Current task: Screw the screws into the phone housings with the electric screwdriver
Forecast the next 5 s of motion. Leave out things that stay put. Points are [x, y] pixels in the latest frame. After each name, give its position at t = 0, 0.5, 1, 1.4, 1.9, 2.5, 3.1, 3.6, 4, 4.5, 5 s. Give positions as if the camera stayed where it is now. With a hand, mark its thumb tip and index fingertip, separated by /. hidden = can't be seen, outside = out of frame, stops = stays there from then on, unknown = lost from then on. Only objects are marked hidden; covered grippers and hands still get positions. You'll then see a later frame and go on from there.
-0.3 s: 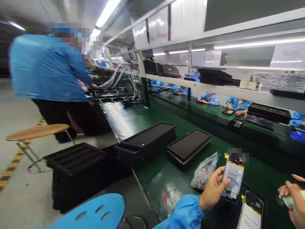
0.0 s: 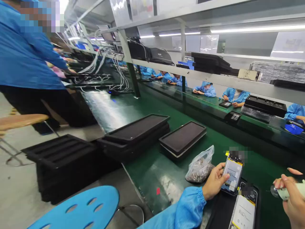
white electric screwdriver: [292, 191] [275, 185] [281, 180] [283, 179] [278, 183] [287, 175] [273, 169] [269, 170] [268, 174] [278, 184] [276, 186]
open phone housing with white battery: [232, 174] [228, 172] [228, 166] [228, 167] [229, 169] [229, 168] [230, 169] [229, 168] [229, 171] stops
left hand: [232, 177]/[231, 167] [229, 175]/[228, 168] [228, 169]/[226, 163] [229, 171]/[227, 164] [228, 173]/[227, 166] [228, 173]/[228, 165] [229, 172]/[229, 166] [229, 173]/[228, 166] stops
right hand: [280, 175]/[290, 171] [270, 169]/[281, 165] [267, 166]/[277, 164] [268, 165]/[277, 163] [267, 168]/[277, 164] [267, 165]/[276, 164] [256, 165]/[261, 164] [254, 168]/[259, 168] [252, 169]/[258, 168] [271, 170]/[283, 164] [277, 174]/[290, 165]

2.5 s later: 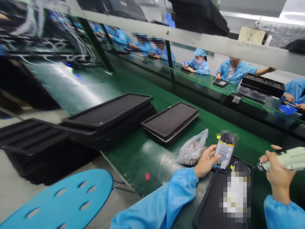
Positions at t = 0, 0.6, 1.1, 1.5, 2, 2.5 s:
white electric screwdriver: [286, 160] [269, 152] [265, 154] [263, 157] [276, 169] [273, 171]
right hand: [265, 150]/[274, 148] [252, 149]/[257, 147] [249, 152]/[254, 151] [247, 153]/[253, 151] [270, 157]/[282, 149] [277, 161]/[290, 151]

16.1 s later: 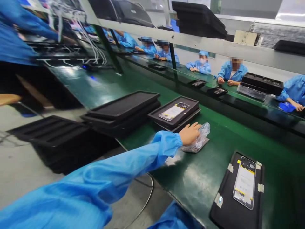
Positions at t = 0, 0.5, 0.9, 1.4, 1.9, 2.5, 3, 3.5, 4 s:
white electric screwdriver: hidden hidden outside [304, 175] [284, 163] [262, 148] [262, 148] [264, 144] [257, 144]

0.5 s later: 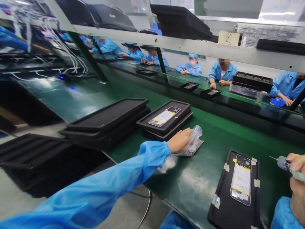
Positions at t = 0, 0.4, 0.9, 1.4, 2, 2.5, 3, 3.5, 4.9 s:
white electric screwdriver: hidden [295, 171] [290, 166] [272, 157] [253, 144] [253, 144] [255, 139] [248, 141] [255, 136]

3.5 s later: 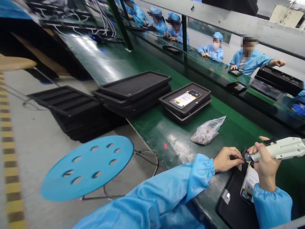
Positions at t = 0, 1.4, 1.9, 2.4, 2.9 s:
white electric screwdriver: [279, 149] [282, 145] [277, 145] stops
left hand: [245, 163]/[245, 163] [218, 127]/[220, 126] [211, 132]/[212, 134] [213, 133]/[211, 135] [210, 131]/[209, 132]
right hand: [255, 142]/[263, 140] [262, 140]/[267, 138] stops

